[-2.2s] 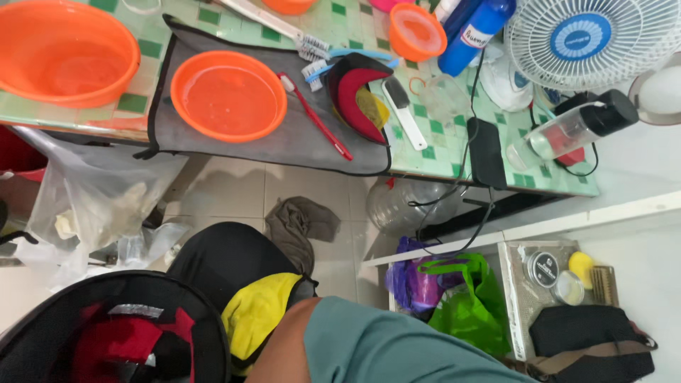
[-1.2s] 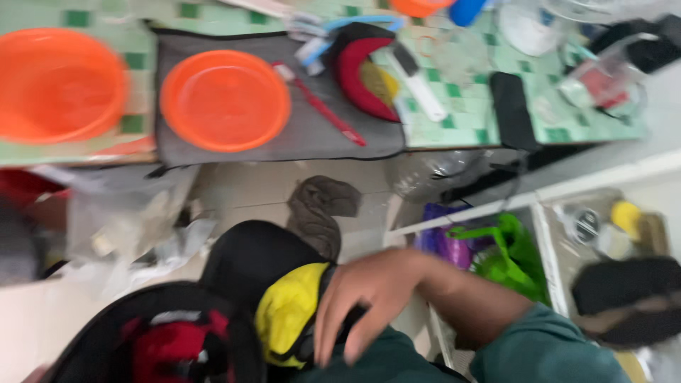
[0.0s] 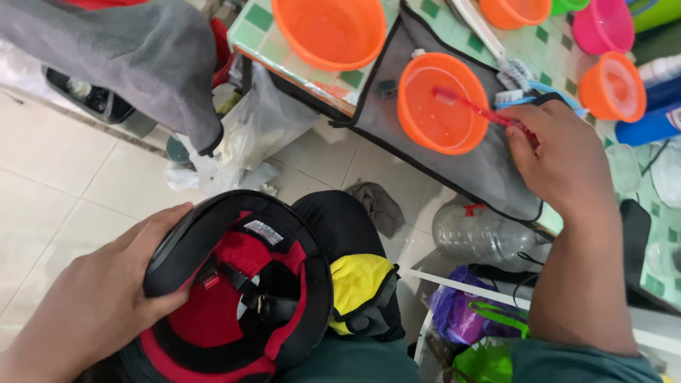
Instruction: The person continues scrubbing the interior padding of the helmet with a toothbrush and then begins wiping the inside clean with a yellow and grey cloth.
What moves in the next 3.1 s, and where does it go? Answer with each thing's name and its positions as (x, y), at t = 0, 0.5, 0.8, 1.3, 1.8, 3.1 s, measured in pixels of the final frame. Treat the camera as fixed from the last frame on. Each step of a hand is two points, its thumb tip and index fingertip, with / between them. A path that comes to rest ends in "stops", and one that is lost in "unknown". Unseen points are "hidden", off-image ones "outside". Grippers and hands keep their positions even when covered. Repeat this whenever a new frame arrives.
motorcycle helmet with red and black padding: (232, 296) (211, 335) (219, 346) (218, 351) (222, 357) (242, 352)
red toothbrush: (487, 114) (393, 196) (342, 240) (323, 197) (329, 227) (336, 245)
left hand: (187, 298)/(193, 214) (205, 304)/(195, 227) (230, 310)/(221, 229) (233, 303)/(224, 224) (230, 307)/(220, 229) (249, 303)/(240, 230)

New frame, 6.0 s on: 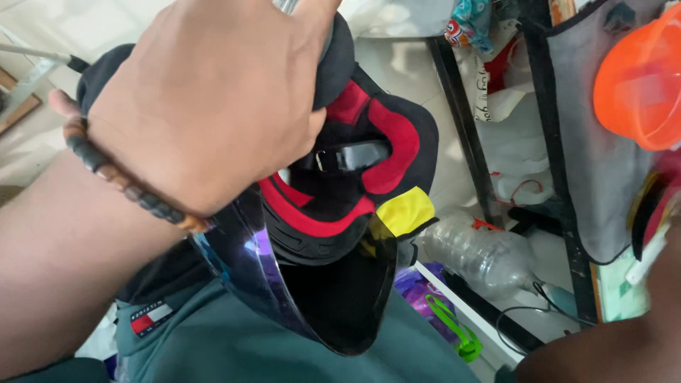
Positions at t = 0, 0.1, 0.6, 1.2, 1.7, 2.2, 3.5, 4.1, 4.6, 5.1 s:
motorcycle helmet with red and black padding: (311, 186) (312, 186) (336, 199) (341, 196) (321, 197) (325, 195) (317, 195) (313, 196) (263, 183) (244, 206)
red toothbrush: hidden (492, 186) (406, 212) (407, 212) (398, 221) (411, 224) (413, 214) (408, 223) outside (612, 146)
left hand: (313, 125)/outside (301, 95)/(230, 94) (323, 72)/(340, 15) (336, 56)/(349, 52) (318, 76)/(331, 8) (314, 80)/(343, 23) (314, 73)/outside (313, 95)/(329, 1) (239, 127)/(322, 32) (262, 125)/(338, 50)
right hand: (644, 202)/(645, 194) (547, 222)/(552, 221) (429, 248)/(423, 225) (420, 242)/(417, 227) (419, 262)/(410, 239) (432, 259)/(430, 247) (437, 237)/(419, 222) (444, 241)/(422, 228) outside unknown

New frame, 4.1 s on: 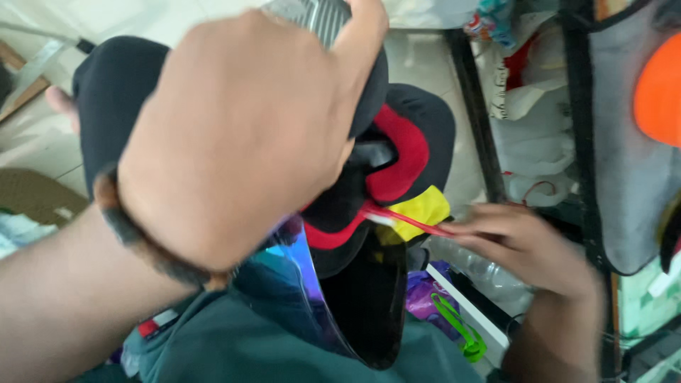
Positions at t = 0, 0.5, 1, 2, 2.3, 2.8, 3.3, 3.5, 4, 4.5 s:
motorcycle helmet with red and black padding: (330, 202) (275, 185) (254, 210) (243, 224) (243, 230) (257, 235) (257, 239) (259, 240) (255, 242) (250, 241)
red toothbrush: (422, 227) outside (646, 154) (329, 124) (306, 205) (244, 251) (278, 283) (242, 202) (244, 202) (240, 218)
left hand: (333, 90)/outside (250, 123)/(347, 18) (277, 122)/(364, 39) (304, 124)/(370, 35) (301, 155)/(361, 53) (327, 176)/(387, 79) (326, 180)/(387, 80) (325, 178)/(392, 80) (325, 179)/(386, 82) (318, 180)/(381, 80)
right hand: (461, 248)/(437, 233) outside unknown

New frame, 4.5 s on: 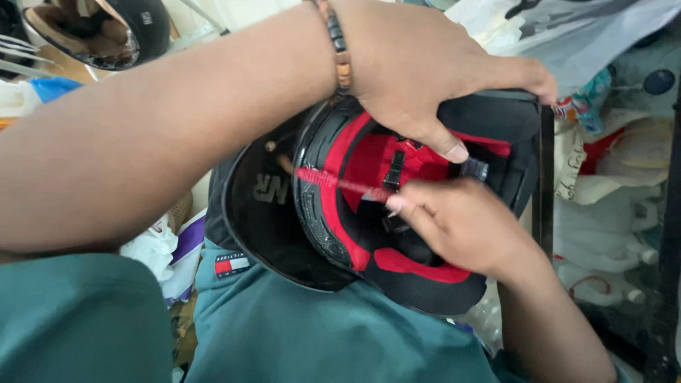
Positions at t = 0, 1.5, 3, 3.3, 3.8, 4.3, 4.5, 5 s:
motorcycle helmet with red and black padding: (383, 200) (398, 189) (370, 180) (367, 182) (373, 170) (386, 162) (379, 161) (409, 183)
red toothbrush: (360, 188) (482, 231) (508, 197) (550, 169) (521, 176) (522, 182) (521, 198) (524, 202)
left hand: (462, 165)/(548, 100) (466, 165)/(549, 98) (444, 146)/(527, 77) (440, 146)/(526, 80) (441, 133)/(516, 71) (446, 128)/(514, 65) (447, 124)/(511, 64) (494, 113)/(540, 115)
right hand: (410, 203)/(419, 212) (530, 251)/(510, 249) (554, 232)/(539, 205) (591, 201)/(574, 178) (529, 213)/(531, 193) (530, 217)/(532, 198) (531, 233)/(531, 215) (563, 246)/(544, 211)

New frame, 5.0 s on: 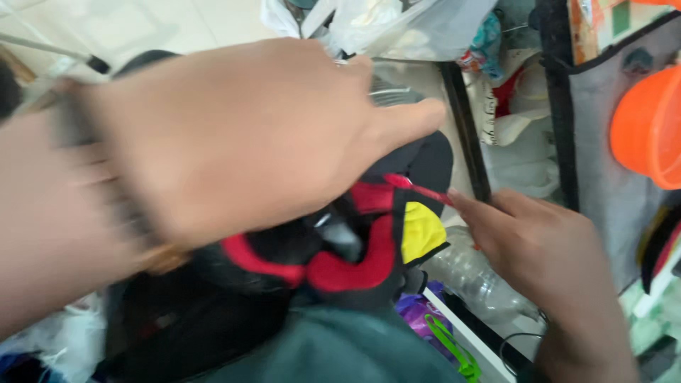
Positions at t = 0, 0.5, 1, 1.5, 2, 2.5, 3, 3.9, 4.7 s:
motorcycle helmet with red and black padding: (293, 234) (301, 213) (476, 205) (433, 198) (418, 192) (415, 214) (367, 193) (355, 187) (326, 182)
red toothbrush: (431, 194) (386, 183) (493, 252) (474, 237) (461, 236) (459, 230) (448, 219) (455, 237) hidden
left hand: (357, 138)/(407, 124) (364, 100)/(437, 96) (475, 197)/(588, 177) (421, 176)/(480, 123) (395, 173)/(453, 118) (436, 194)/(492, 132) (390, 172)/(472, 106) (329, 168)/(445, 108) (357, 139)/(415, 55)
right hand: (474, 227)/(449, 200) (419, 212)/(402, 199) (512, 283)/(506, 287) (492, 272)/(492, 272) (474, 255)/(474, 268) (482, 260)/(458, 240) (472, 241)/(456, 226) (470, 252)/(473, 264) unknown

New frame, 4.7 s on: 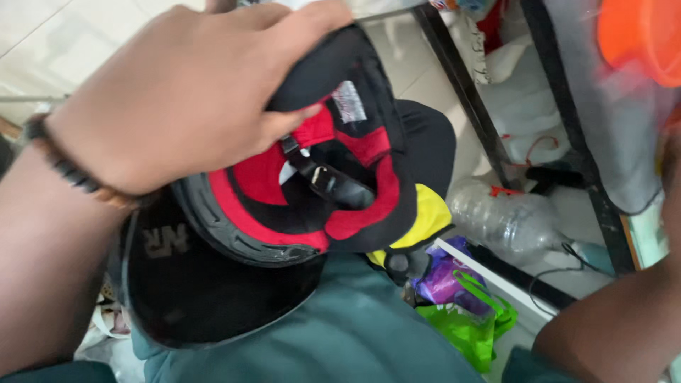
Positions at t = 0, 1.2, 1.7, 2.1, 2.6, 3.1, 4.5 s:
motorcycle helmet with red and black padding: (282, 181) (291, 193) (282, 206) (298, 218) (296, 217) (294, 208) (295, 207)
red toothbrush: hidden (448, 186) (432, 217) (457, 206) (410, 231) (447, 202) (434, 200)
left hand: (304, 128)/(337, 23) (321, 148)/(361, 30) (338, 151)/(384, 46) (323, 111)/(412, 61) (331, 108)/(416, 73) (326, 105)/(408, 56) (316, 101)/(403, 53)

